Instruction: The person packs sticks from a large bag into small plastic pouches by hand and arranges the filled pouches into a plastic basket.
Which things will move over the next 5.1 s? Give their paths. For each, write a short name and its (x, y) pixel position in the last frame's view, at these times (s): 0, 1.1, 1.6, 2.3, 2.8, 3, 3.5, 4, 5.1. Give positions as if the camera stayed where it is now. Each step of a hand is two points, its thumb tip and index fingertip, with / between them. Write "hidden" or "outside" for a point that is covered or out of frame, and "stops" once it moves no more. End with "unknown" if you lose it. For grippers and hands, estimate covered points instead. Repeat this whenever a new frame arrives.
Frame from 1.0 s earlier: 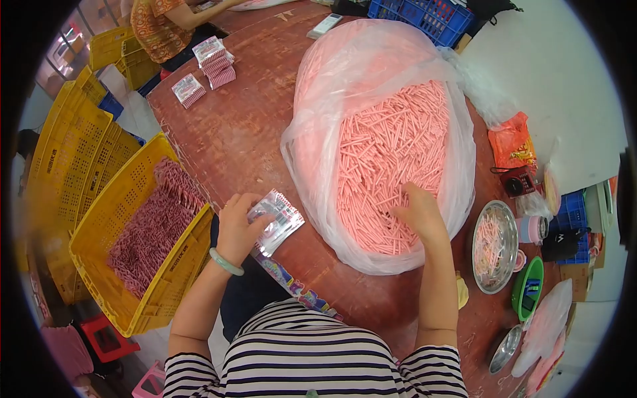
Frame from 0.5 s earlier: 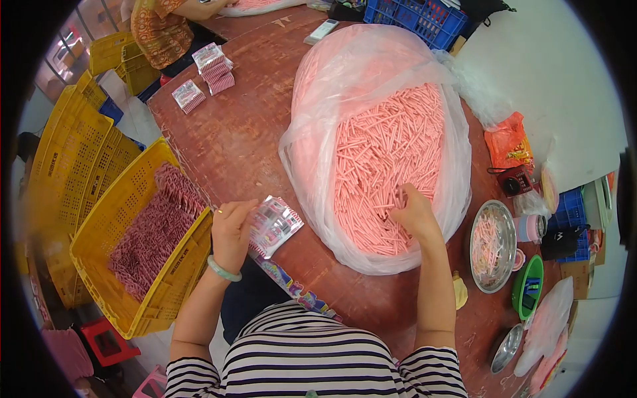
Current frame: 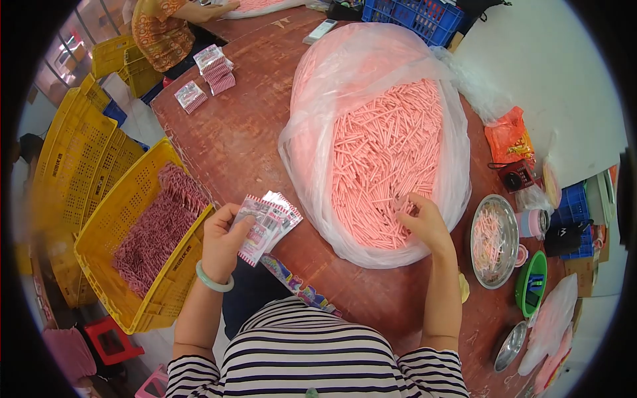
small printed plastic pouch: (256, 229) (327, 240) (361, 234) (392, 221) (394, 202) (397, 200) (388, 187) (356, 175) (379, 213)
small bunch of pink sticks: (405, 208) (408, 205) (422, 199) (412, 210) hidden hidden hidden hidden hidden
pink stick: hidden hidden hidden hidden hidden hidden hidden (401, 194) (414, 208)
left hand: (252, 217)/(252, 217) (328, 235)/(329, 228) (354, 228)/(354, 227) (381, 215)/(385, 213) (385, 192)/(394, 193) (392, 194)/(399, 188) (386, 190)/(392, 181) (349, 168)/(358, 157) (375, 203)/(382, 206)
right hand: (399, 216)/(401, 209) (396, 211)/(396, 206) (409, 209)/(411, 200) (401, 217)/(405, 183) (409, 204)/(417, 161) (411, 201)/(416, 161) (391, 209)/(399, 159) (404, 199)/(400, 190) (420, 200)/(421, 195)

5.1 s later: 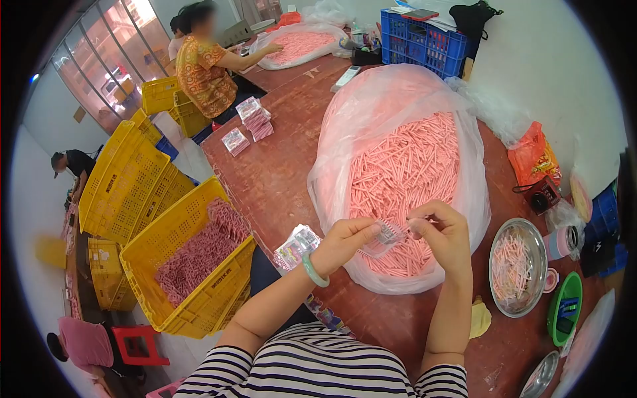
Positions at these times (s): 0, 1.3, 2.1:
left hand: (377, 229)/(386, 233) (375, 222)/(389, 227) (366, 218)/(381, 224)
right hand: (413, 224)/(413, 219) (390, 218)/(387, 209) (384, 235)/(378, 219)

